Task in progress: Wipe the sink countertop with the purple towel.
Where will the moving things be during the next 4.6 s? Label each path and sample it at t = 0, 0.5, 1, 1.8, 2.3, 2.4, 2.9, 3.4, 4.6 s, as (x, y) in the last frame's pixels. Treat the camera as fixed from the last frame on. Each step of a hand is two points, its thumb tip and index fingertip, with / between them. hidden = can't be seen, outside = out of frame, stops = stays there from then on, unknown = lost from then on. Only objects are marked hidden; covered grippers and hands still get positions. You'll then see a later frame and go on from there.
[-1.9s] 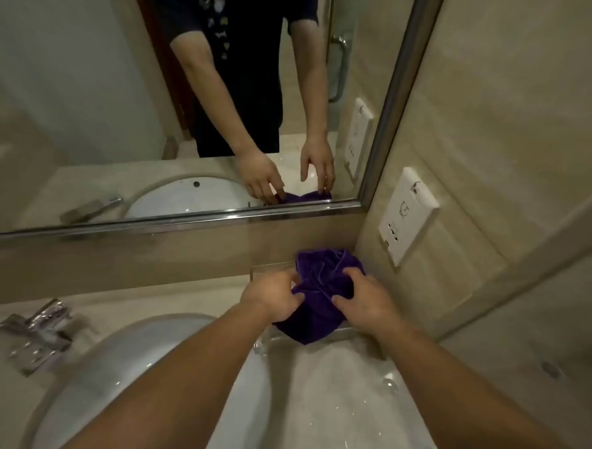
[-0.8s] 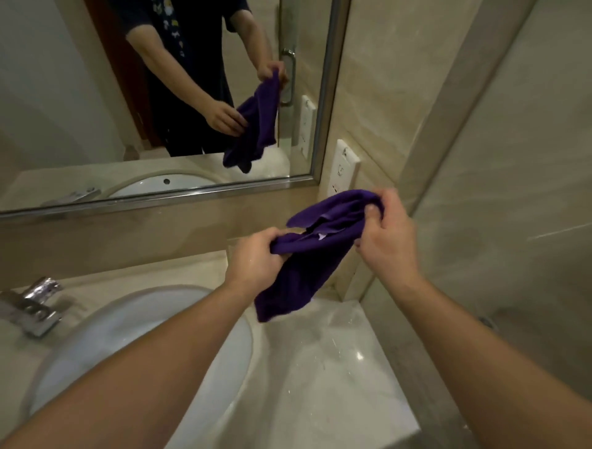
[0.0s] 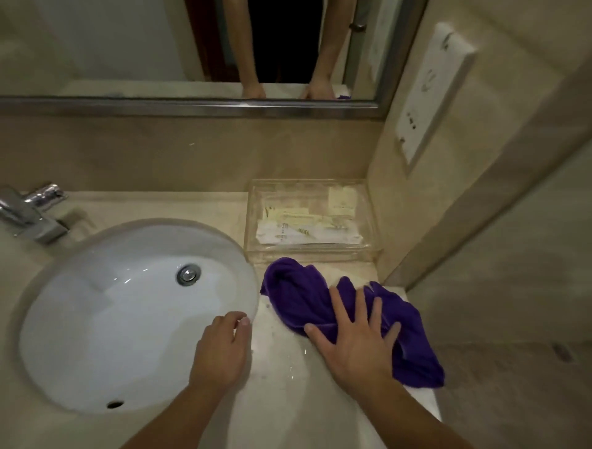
purple towel: (338, 315) (286, 289) (333, 271) (300, 282) (339, 287) (323, 278) (289, 364) (326, 346) (338, 330)
left hand: (241, 317)/(248, 319) (226, 309)/(228, 300) (237, 316)/(235, 304) (243, 319)/(237, 307) (242, 319)/(240, 307) (240, 317)/(238, 305) (240, 322)/(240, 305) (243, 323)/(239, 306) (237, 321)/(236, 303)
right hand: (309, 319)/(336, 282) (251, 313)/(247, 276) (326, 289)/(351, 254) (308, 296)/(314, 274) (337, 297)/(349, 279) (313, 287)/(330, 266) (290, 381)/(291, 360) (352, 346)/(347, 336) (357, 326)/(352, 303)

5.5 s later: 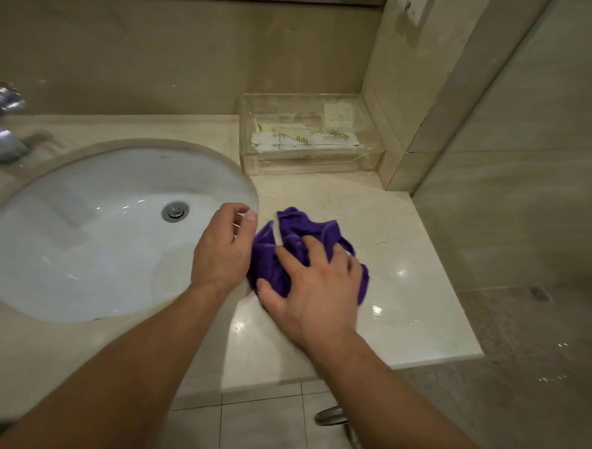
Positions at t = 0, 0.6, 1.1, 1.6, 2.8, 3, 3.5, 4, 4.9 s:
purple towel: (301, 248) (315, 214) (292, 222) (280, 338) (319, 276) (281, 275) (404, 271) (345, 270) (324, 269)
left hand: (249, 212)/(249, 210) (243, 210)/(246, 209) (244, 207)/(244, 207) (245, 213)/(246, 217) (255, 215)/(253, 221) (243, 213)/(247, 225) (245, 217)/(245, 227) (192, 241)/(189, 259) (185, 241)/(186, 256)
right hand: (262, 279)/(282, 252) (299, 204)/(318, 156) (275, 239)/(285, 214) (278, 370)/(278, 345) (275, 293)/(293, 253) (225, 309)/(246, 273) (386, 289)/(401, 260) (316, 284)/(335, 253) (308, 293)/(323, 260)

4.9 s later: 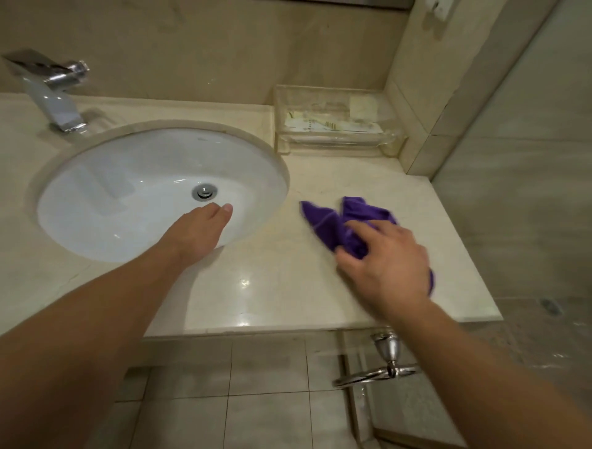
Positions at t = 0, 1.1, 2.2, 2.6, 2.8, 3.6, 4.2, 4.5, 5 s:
purple towel: (353, 230) (424, 204) (420, 240) (398, 244) (329, 248) outside outside (7, 291) outside
left hand: (225, 202)/(222, 221) (229, 206)/(226, 225) (215, 198)/(213, 215) (122, 234)/(124, 222) (88, 244)/(89, 225) outside outside outside outside
right hand: (339, 248)/(351, 224) (415, 214)/(424, 210) (407, 264)/(426, 238) (377, 261)/(398, 241) (304, 268)/(327, 240) outside outside/(11, 246) outside/(43, 236) outside

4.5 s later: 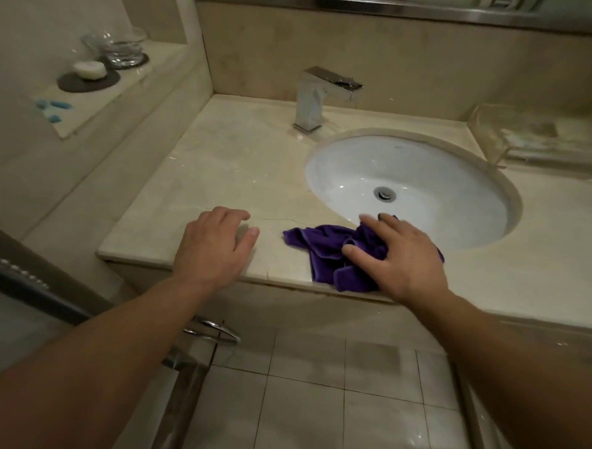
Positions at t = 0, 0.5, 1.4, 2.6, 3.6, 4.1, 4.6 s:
purple towel: (350, 252) (251, 227) (258, 199) (219, 132) (145, 202) (179, 147) (179, 164)
left hand: (252, 227)/(244, 219) (182, 207)/(176, 202) (170, 106)/(146, 74) (166, 77)/(158, 63) (157, 65)/(148, 58) (160, 65)/(152, 58) (159, 60)/(149, 54)
right hand: (347, 243)/(363, 214) (218, 246)/(240, 202) (251, 201)/(270, 163) (208, 132)/(224, 117) (134, 215)/(142, 187) (168, 146)/(176, 117) (158, 164)/(173, 138)

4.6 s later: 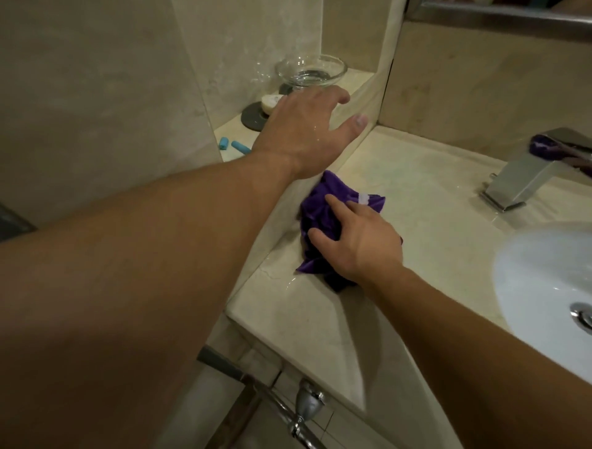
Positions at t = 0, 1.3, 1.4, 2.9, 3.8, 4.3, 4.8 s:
purple towel: (331, 224) (384, 230) (371, 233) (399, 226) (425, 153) (393, 155) (354, 205)
left hand: (362, 111)/(346, 96) (365, 112)/(346, 97) (365, 112)/(345, 96) (411, 107)/(406, 82) (409, 92)/(400, 76) (417, 82)/(406, 70) (413, 86)/(405, 67)
right hand: (311, 223)/(331, 189) (354, 238)/(377, 196) (337, 239)/(361, 195) (392, 238)/(398, 211) (415, 152)/(428, 131) (377, 150)/(380, 144) (349, 213)/(343, 193)

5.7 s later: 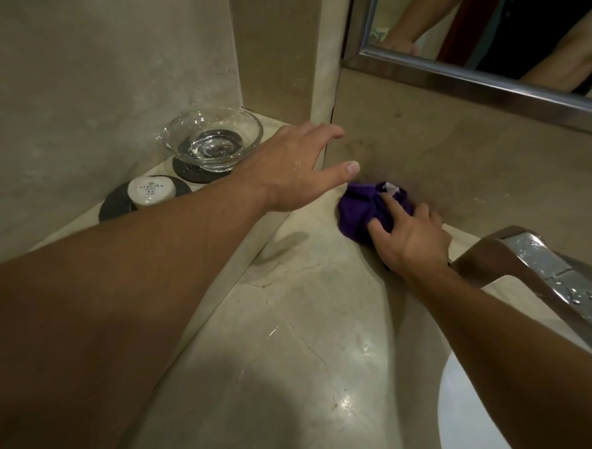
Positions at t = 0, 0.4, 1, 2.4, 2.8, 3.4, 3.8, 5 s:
purple towel: (375, 215) (293, 264) (387, 222) (311, 304) (370, 289) (402, 245) (361, 243) outside
left hand: (354, 161)/(343, 127) (354, 167)/(342, 132) (355, 164)/(343, 127) (346, 188)/(345, 154) (303, 226)/(301, 189) (308, 224)/(300, 178) (309, 220)/(302, 179) (218, 315)/(199, 243)
right hand: (372, 214)/(388, 192) (288, 282)/(300, 247) (380, 212)/(411, 201) (323, 320)/(301, 291) (402, 227)/(413, 219) (365, 226)/(398, 192) (332, 238)/(344, 220) outside

